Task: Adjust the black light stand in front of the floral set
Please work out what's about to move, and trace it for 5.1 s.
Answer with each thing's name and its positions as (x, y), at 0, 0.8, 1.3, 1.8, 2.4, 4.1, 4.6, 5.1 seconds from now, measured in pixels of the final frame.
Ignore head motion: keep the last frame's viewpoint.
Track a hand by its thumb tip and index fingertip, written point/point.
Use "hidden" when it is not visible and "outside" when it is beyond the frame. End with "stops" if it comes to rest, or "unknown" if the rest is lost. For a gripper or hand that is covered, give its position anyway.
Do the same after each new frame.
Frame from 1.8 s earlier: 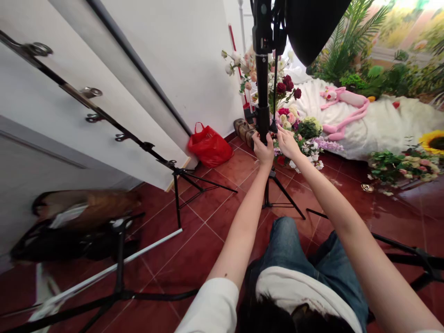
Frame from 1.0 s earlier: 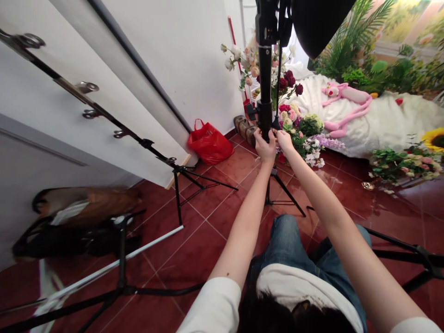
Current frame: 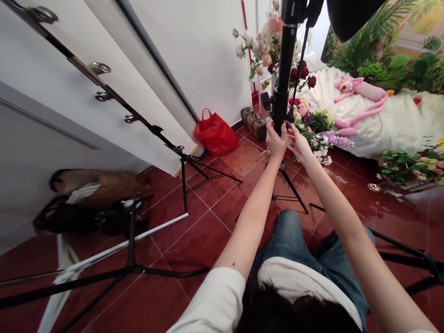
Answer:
black light stand with reflector dish: (278, 118) (318, 168) stops
black light stand with studio lamp: (429, 262) (429, 262) (429, 262) outside outside outside outside outside
left hand: (283, 122)/(276, 117) (298, 149)/(286, 140) outside outside outside outside outside outside
right hand: (291, 124)/(287, 131) outside outside outside outside outside outside outside

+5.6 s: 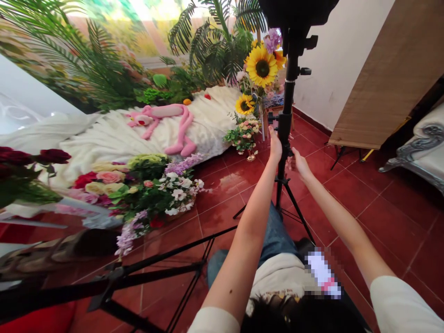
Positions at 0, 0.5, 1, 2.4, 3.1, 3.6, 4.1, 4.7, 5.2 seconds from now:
black light stand with reflector dish: (52, 293) (52, 293) (52, 293) (52, 293) (52, 293) outside outside outside outside
black light stand with studio lamp: (284, 137) (284, 136) (284, 136) (281, 139) (253, 197) stops
left hand: (270, 123)/(290, 134) (270, 123)/(290, 134) (271, 123)/(288, 136) (203, 217)/(207, 218) outside outside outside outside outside
right hand: (290, 145)/(292, 159) (286, 158)/(293, 158) (288, 150)/(293, 157) (292, 137)/(291, 153) (168, 184)/(179, 203) outside/(3, 286) outside (14, 290)/(18, 288) outside

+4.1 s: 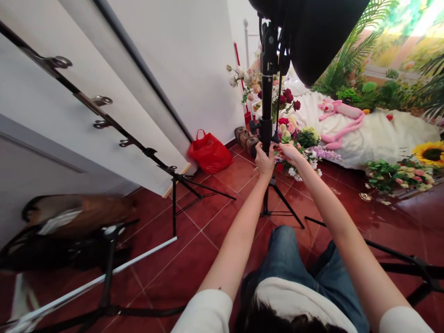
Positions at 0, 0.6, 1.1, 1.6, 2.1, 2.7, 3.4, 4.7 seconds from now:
black light stand with reflector dish: (266, 139) (266, 139) (266, 137) (265, 129) stops
right hand: (273, 143)/(276, 147) (273, 157)/(275, 158) (260, 148)/(267, 148) (259, 123)/(263, 124) (267, 107)/(264, 102) (275, 152)/(273, 145) (270, 137)/(272, 147) (279, 137)/(267, 145)

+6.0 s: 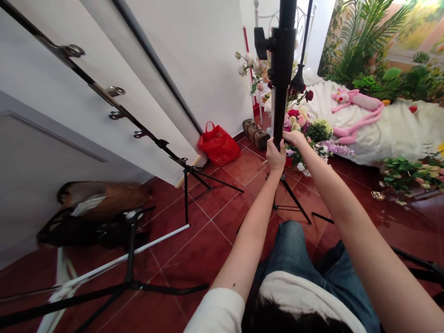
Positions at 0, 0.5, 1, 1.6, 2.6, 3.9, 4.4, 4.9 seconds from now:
black light stand with reflector dish: (279, 120) (280, 121) outside stops
black light stand with studio lamp: (432, 274) (432, 274) (432, 274) (432, 274) outside outside hidden hidden
left hand: (281, 140)/(277, 138) (282, 139)/(276, 139) (292, 172)/(281, 164) outside outside outside outside outside
right hand: (275, 129)/(285, 140) (321, 175)/(329, 188) (441, 279)/(437, 295) outside outside outside outside unknown

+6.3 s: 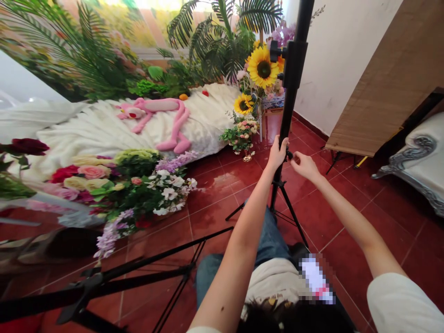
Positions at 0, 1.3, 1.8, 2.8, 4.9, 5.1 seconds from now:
left hand: (287, 137)/(287, 141) (290, 140)/(286, 138) (288, 143)/(285, 143) (270, 176)/(271, 172) outside outside
right hand: (287, 159)/(291, 161) (291, 152)/(287, 161) (286, 152)/(289, 163) (291, 145)/(290, 167) outside outside

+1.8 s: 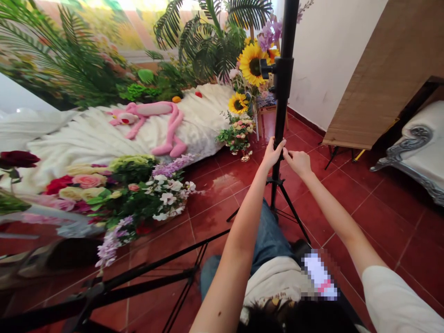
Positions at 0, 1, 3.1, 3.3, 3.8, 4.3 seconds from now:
black light stand with studio lamp: (280, 127) (280, 129) hidden hidden outside outside
left hand: (285, 140)/(282, 141) (268, 175)/(269, 171) outside outside outside outside
right hand: (283, 150)/(287, 161) (288, 142)/(288, 165) outside outside outside outside

